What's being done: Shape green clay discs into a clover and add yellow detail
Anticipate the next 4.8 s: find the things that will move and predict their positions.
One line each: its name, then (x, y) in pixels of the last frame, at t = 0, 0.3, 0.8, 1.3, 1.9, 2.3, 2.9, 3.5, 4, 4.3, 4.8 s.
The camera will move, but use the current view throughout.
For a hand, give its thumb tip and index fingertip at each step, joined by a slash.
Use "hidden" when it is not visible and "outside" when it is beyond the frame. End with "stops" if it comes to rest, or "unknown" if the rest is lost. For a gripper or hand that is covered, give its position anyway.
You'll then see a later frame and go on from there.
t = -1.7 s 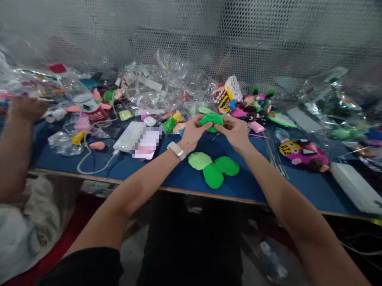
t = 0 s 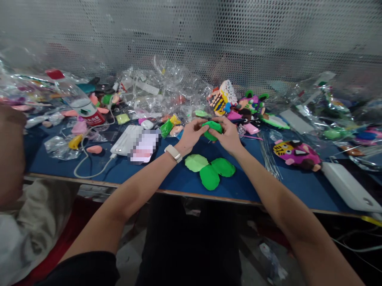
right hand: (207, 130)/(211, 120) (207, 129)/(210, 125) (206, 128)/(209, 125) (207, 128)/(210, 125) (207, 129)/(209, 125) (207, 130)/(210, 124) (208, 127)/(210, 125) (210, 125)/(211, 126) (206, 128)/(208, 127) (208, 127)/(209, 127) (208, 126)/(211, 129)

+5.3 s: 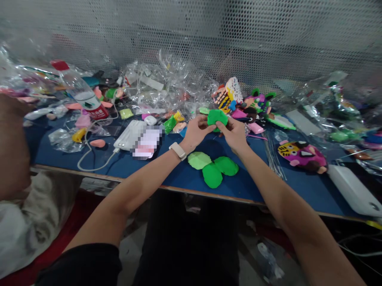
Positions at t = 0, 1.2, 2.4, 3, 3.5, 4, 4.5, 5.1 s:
green clay disc: (217, 118) (211, 116) (212, 113) (213, 114) (213, 115) (212, 117) (215, 118) (229, 138)
right hand: (214, 122)/(216, 126) (211, 126)/(213, 126) (212, 124)/(213, 128) (212, 123)/(214, 127) (214, 122)/(214, 125) (216, 120)/(215, 122) (216, 121)/(213, 123) (236, 137)/(228, 136)

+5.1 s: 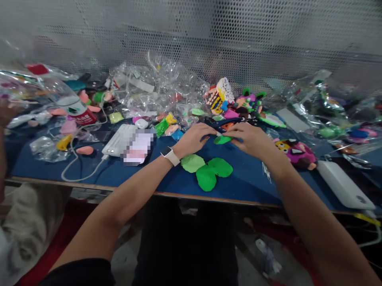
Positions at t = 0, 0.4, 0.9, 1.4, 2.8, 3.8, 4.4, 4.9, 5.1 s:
green clay disc: (223, 140) (230, 139) (232, 151) hidden (230, 155) (239, 151) (232, 152) stops
left hand: (209, 137)/(219, 135) (213, 137)/(218, 135) (207, 136)/(217, 136) (194, 128)/(201, 131) (197, 130)/(205, 133) stops
right hand: (229, 138)/(221, 138) (235, 141)/(231, 139) (237, 146)/(226, 143) (206, 146)/(198, 132) (212, 138)/(201, 131) (226, 123)/(208, 121) (234, 154)/(223, 149) (232, 143)/(233, 149) (233, 142)/(233, 148)

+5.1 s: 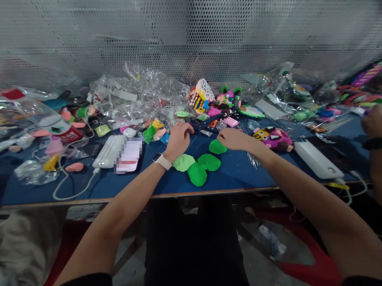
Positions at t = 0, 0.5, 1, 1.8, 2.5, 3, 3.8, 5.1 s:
green clay disc: (218, 146) (218, 147) (218, 144) (193, 125) (197, 130) (196, 129) (195, 132) (194, 132)
left hand: (184, 133)/(192, 134) (203, 148)/(205, 147) (209, 145)/(208, 147) (193, 120)/(190, 128) (195, 122)/(195, 126) (195, 122)/(194, 126) (196, 124)/(195, 128) (193, 119)/(187, 134)
right hand: (218, 138)/(220, 143) (217, 139)/(217, 144) (216, 140)/(215, 140) (192, 120)/(193, 123) (194, 124)/(196, 124) (199, 121)/(195, 125) (195, 126)/(195, 126) (196, 125)/(195, 124)

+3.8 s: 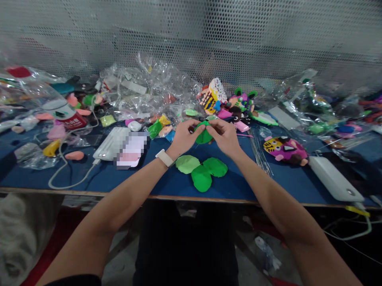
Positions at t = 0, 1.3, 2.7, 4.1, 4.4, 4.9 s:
green clay disc: (204, 133) (203, 132) (208, 125) (205, 126) (206, 123) (206, 122)
left hand: (206, 124)/(203, 128) (205, 118)/(195, 134) (208, 123)/(202, 131) stops

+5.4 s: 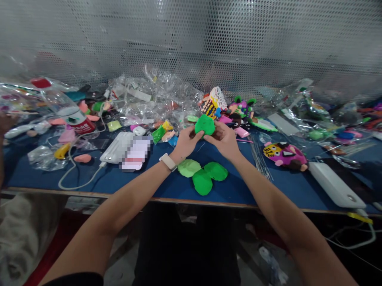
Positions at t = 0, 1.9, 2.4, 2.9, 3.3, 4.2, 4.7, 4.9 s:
green clay disc: (205, 126) (207, 139) (202, 154) (216, 128) (204, 149) (202, 156) stops
left hand: (206, 130)/(201, 135) (193, 120)/(206, 133) (201, 131)/(200, 138) (194, 148)/(195, 148) (193, 135)/(195, 136) (201, 148)/(200, 146) stops
right hand: (203, 138)/(207, 123) (208, 140)/(209, 140) (205, 153)/(203, 151) (220, 127)/(218, 118) (207, 150)/(200, 139) (202, 158)/(199, 148) (201, 161)/(199, 148) (202, 167)/(198, 150)

